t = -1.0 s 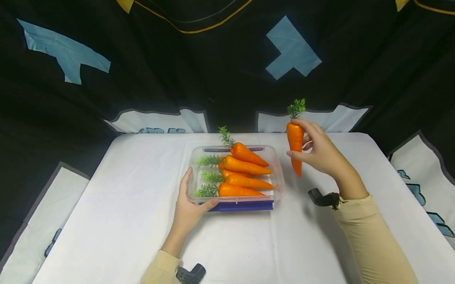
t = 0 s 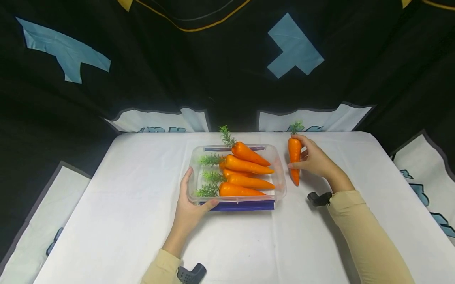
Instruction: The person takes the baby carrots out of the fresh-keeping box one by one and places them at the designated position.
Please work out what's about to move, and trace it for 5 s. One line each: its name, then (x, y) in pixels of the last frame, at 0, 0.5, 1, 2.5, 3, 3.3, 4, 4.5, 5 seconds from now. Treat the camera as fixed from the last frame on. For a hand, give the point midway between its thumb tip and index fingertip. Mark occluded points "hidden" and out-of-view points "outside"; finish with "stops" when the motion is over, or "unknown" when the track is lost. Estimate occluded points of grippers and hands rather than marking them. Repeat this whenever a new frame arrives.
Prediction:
orange toy carrot with green top: (294, 158) (293, 158) (291, 159) (280, 162) stops
orange toy carrot with green top: (250, 155) (250, 155) (250, 155) (246, 153) (246, 153) (245, 153) (248, 149) (256, 143) (289, 139)
right hand: (284, 150) (282, 150) (279, 151) (238, 160) (238, 155) (236, 156) (237, 152) (247, 141) (283, 133)

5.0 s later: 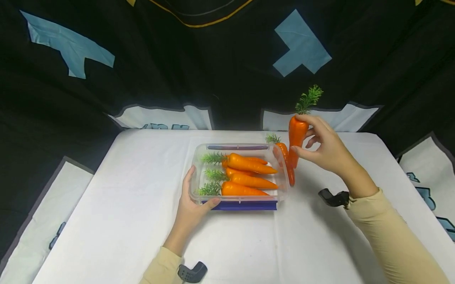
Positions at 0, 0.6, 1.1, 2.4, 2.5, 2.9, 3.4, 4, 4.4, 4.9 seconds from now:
orange toy carrot with green top: (296, 140) (306, 154) (304, 156) stops
right hand: (287, 133) (295, 146) (293, 148) (291, 151) (291, 151) (289, 137) (249, 150) (233, 167) stops

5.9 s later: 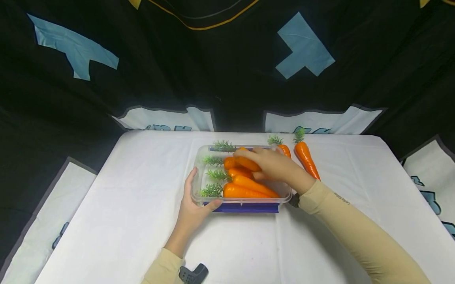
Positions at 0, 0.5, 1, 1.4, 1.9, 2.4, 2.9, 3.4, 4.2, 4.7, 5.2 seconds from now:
light orange toy carrot with green top: (249, 162) (262, 150) (306, 151) (335, 157) (333, 162) (331, 162) (330, 162) stops
right hand: (237, 165) (247, 148) (292, 145) (319, 151) (320, 155) (316, 155) (316, 155) (313, 156) (294, 148) (250, 173) (238, 184)

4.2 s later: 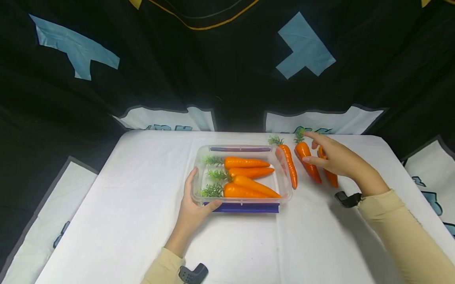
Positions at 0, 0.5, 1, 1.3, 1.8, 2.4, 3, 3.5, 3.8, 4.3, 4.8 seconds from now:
dark orange toy carrot with green top: (243, 192) (243, 192) (243, 192) (243, 192) (241, 191) (241, 192) (241, 190) (246, 182) (252, 166) (281, 157) (338, 163)
right hand: (295, 148) (250, 173) (238, 184) (237, 183) (234, 185) (231, 189) (233, 189) (236, 181) (240, 166) (269, 152) (326, 156)

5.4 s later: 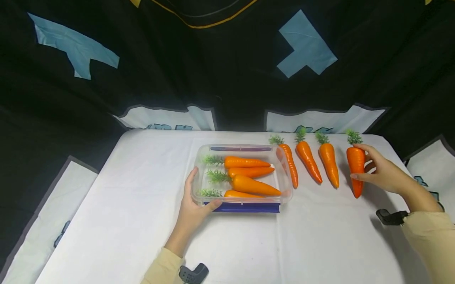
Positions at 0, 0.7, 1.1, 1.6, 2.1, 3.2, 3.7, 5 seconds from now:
dark orange toy carrot with green top: (357, 170) (352, 168) stops
light orange toy carrot with green top: (253, 185) (253, 185) (253, 185) (253, 185) (253, 185) (253, 185) (245, 187) (251, 173)
right hand: (344, 159) (339, 157) (338, 158) (332, 164) (315, 142) (240, 186) (239, 182) (239, 175)

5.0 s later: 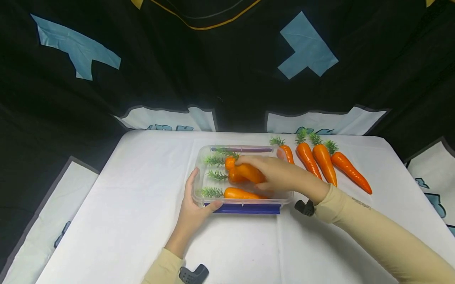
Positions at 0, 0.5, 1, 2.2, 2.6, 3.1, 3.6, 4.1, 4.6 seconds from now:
light orange toy carrot with green top: (252, 174) (260, 160) (291, 163) (309, 214) stops
right hand: (240, 176) (249, 158) (282, 160) (296, 208) (296, 205) (294, 202) (293, 200) (292, 200) (297, 180)

